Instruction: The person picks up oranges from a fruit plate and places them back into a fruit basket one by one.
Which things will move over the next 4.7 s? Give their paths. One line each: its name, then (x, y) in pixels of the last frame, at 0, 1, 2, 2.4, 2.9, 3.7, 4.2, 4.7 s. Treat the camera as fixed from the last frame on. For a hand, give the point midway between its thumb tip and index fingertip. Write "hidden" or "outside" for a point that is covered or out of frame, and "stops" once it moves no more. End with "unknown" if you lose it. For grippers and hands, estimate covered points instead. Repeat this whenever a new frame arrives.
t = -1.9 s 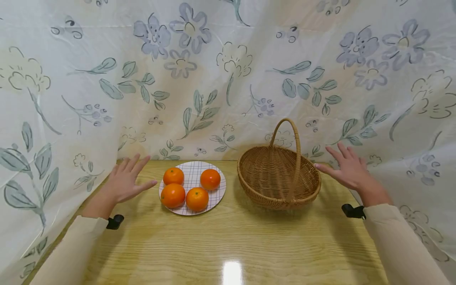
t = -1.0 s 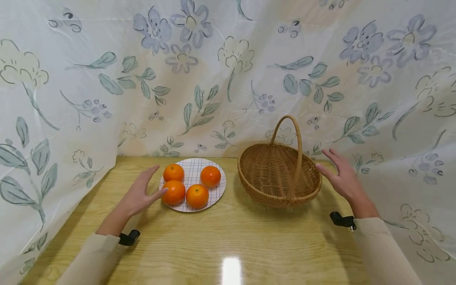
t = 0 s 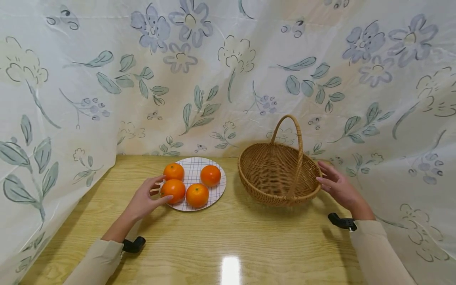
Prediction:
orange: (173, 191) (172, 192) (172, 192) (172, 188) (175, 179) (196, 167) (210, 162) (225, 161)
left hand: (169, 187) (172, 191) (173, 191) (173, 187) (177, 178) (198, 165) (212, 159) (226, 158)

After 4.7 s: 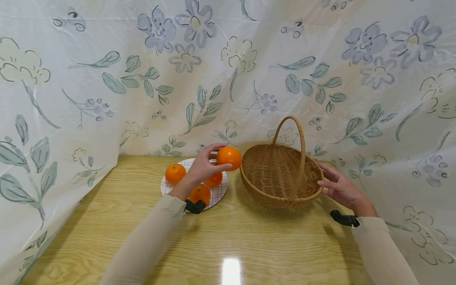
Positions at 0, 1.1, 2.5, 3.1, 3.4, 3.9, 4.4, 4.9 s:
orange: (229, 158) (266, 146) (290, 147) (290, 154) (288, 156) (289, 160) (277, 180) (277, 180)
left hand: (230, 155) (262, 142) (287, 142) (289, 150) (288, 153) (290, 157) (286, 158) (287, 154)

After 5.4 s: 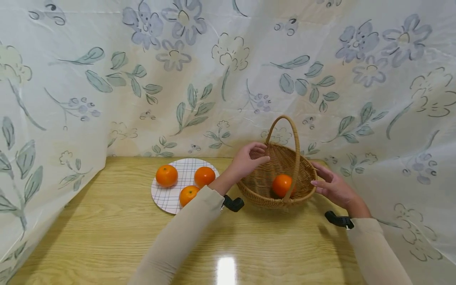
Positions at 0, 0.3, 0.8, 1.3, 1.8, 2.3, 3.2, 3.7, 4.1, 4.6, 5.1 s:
orange: (190, 196) (190, 196) (190, 196) (190, 196) (190, 196) (190, 196) (189, 196) (191, 196) (192, 194) (196, 189) (202, 180)
left hand: (270, 153) (259, 158) (237, 163) (212, 175) (196, 187) (193, 194) (194, 195) (194, 195) (196, 193) (200, 187) (207, 178)

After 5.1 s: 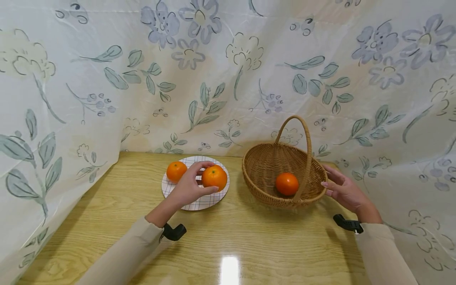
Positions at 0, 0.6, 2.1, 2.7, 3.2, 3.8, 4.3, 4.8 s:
orange: (214, 178) (228, 169) (259, 155) (272, 153) (275, 156) (278, 156) (280, 158) (280, 165)
left hand: (217, 177) (231, 167) (264, 151) (276, 149) (281, 151) (282, 153) (285, 155) (282, 159)

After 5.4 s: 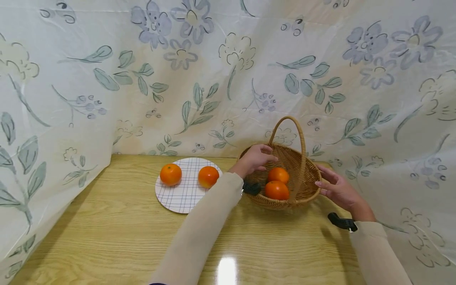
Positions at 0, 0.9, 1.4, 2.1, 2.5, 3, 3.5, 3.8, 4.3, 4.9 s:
left hand: (277, 155) (250, 156) (230, 164) (194, 171) (178, 171) (169, 169) (168, 170) stops

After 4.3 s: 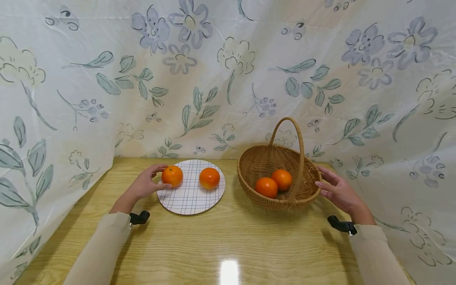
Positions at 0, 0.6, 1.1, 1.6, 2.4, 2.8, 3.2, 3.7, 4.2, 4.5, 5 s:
orange: (172, 177) (172, 176) (171, 178) (172, 176) (176, 176) (182, 177) (188, 176) (198, 174) (208, 168) (216, 165) (226, 162)
left hand: (170, 176) (172, 174) (174, 175) (175, 174) (178, 174) (185, 175) (192, 173) (202, 171) (213, 164) (220, 161) (231, 158)

